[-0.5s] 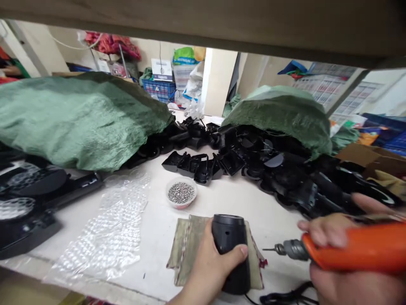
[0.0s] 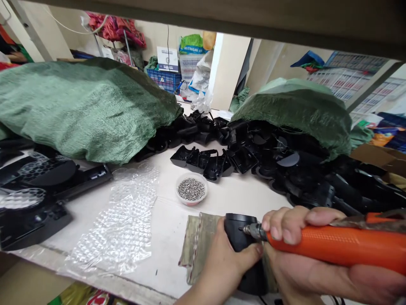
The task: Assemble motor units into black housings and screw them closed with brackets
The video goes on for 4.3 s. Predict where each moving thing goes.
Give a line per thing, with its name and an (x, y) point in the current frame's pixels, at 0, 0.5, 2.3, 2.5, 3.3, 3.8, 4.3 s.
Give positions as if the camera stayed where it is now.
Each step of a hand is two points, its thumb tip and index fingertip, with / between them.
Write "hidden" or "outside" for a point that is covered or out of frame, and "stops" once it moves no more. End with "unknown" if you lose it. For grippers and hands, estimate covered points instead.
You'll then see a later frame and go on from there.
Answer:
black cylindrical motor housing with power cord: (246, 252) (243, 249) (243, 247) (243, 245) (244, 250) (228, 227) (224, 214)
orange electric screwdriver: (346, 246) (387, 268) outside outside (348, 194) (342, 156) (342, 156)
black U-shaped bracket: hidden hidden hidden hidden hidden (239, 161) (251, 198)
left hand: (262, 245)/(241, 222) (254, 238)/(238, 217) (259, 238)/(236, 216) (257, 238)/(236, 217) (256, 250)/(231, 215) (213, 214)/(234, 215) (209, 212)/(227, 208)
right hand: outside/(314, 224) outside/(371, 226) outside outside unknown

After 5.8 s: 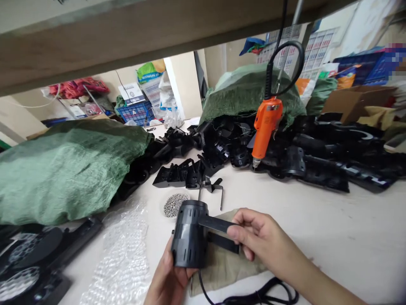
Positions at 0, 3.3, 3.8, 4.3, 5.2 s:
black cylindrical motor housing with power cord: (190, 234) (166, 234) (181, 228) (191, 228) (190, 228)
orange electric screwdriver: (266, 129) (192, 232) (184, 193) (178, 160) (172, 193)
black U-shaped bracket: (222, 232) (187, 225) (199, 221) (210, 221) (210, 224)
small silver screw: hidden (184, 264) (172, 243) (159, 219) (148, 225)
left hand: (168, 247)/(184, 226) (182, 267)/(182, 238) (197, 241)/(188, 215) (212, 253)/(198, 219) (212, 252)/(198, 220)
right hand: (224, 225)/(236, 234) (212, 226)/(191, 197) unknown

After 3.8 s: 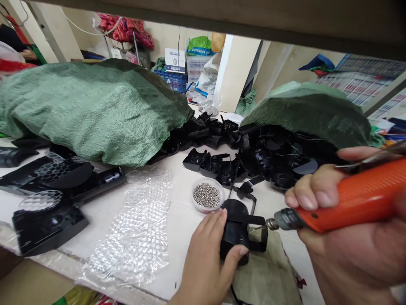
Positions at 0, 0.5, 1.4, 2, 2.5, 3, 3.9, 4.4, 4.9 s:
black cylindrical motor housing with power cord: (235, 230) (241, 233) (241, 233) (241, 235) (242, 235) (244, 239) (238, 234) stops
orange electric screwdriver: (339, 217) (336, 169) (338, 214) (340, 204) (325, 186) (396, 265) outside hidden hidden
black U-shaped bracket: (252, 230) (263, 236) (264, 239) (264, 241) (265, 240) (266, 247) (258, 230) stops
small silver screw: (239, 249) (248, 220) (243, 224) (243, 227) (242, 229) (247, 234) hidden hidden hidden
small silver screw: hidden hidden hidden hidden hidden hidden hidden (263, 273) (275, 277)
left hand: (238, 248)/(227, 214) (245, 266)/(242, 225) (244, 265)/(243, 226) (245, 267)/(243, 226) (245, 265)/(246, 228) (251, 268)/(243, 228) (210, 193)/(208, 192) (273, 267)/(262, 257) (282, 273)/(269, 270)

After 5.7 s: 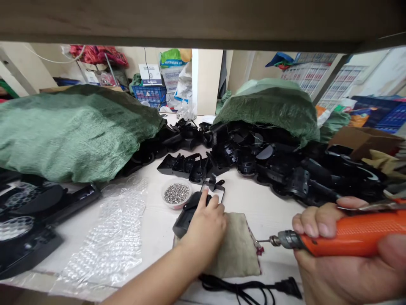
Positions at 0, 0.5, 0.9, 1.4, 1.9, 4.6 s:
black cylindrical motor housing with power cord: (192, 215) (191, 226) (196, 236) (194, 234) (192, 234) hidden
orange electric screwdriver: (362, 235) (347, 233) (303, 223) (246, 210) (237, 207) hidden
black U-shaped bracket: (209, 203) (177, 228) (179, 239) (184, 235) (182, 236) hidden
small silver screw: (258, 241) (254, 239) (220, 232) (178, 223) (175, 225) hidden
left hand: (225, 228)/(231, 219) (179, 227)/(172, 221) (188, 232)/(184, 229) (192, 228)/(186, 210) (192, 228)/(183, 207) outside
right hand: outside/(346, 205) (402, 238)/(341, 203) unknown

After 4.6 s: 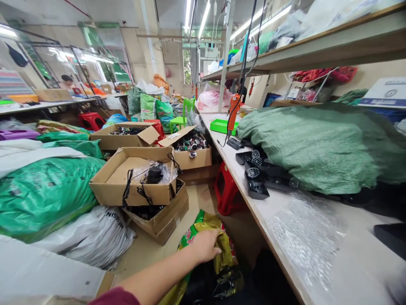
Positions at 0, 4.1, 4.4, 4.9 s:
yellow and green woven sack: (209, 254) (196, 184) (202, 236) (212, 192)
left hand: (220, 247)/(219, 234) (165, 197)/(169, 194) unknown

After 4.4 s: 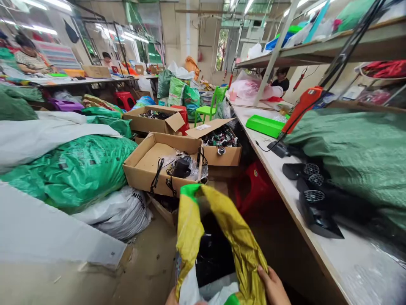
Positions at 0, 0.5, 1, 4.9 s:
yellow and green woven sack: (219, 250) (247, 209) (219, 216) (221, 159)

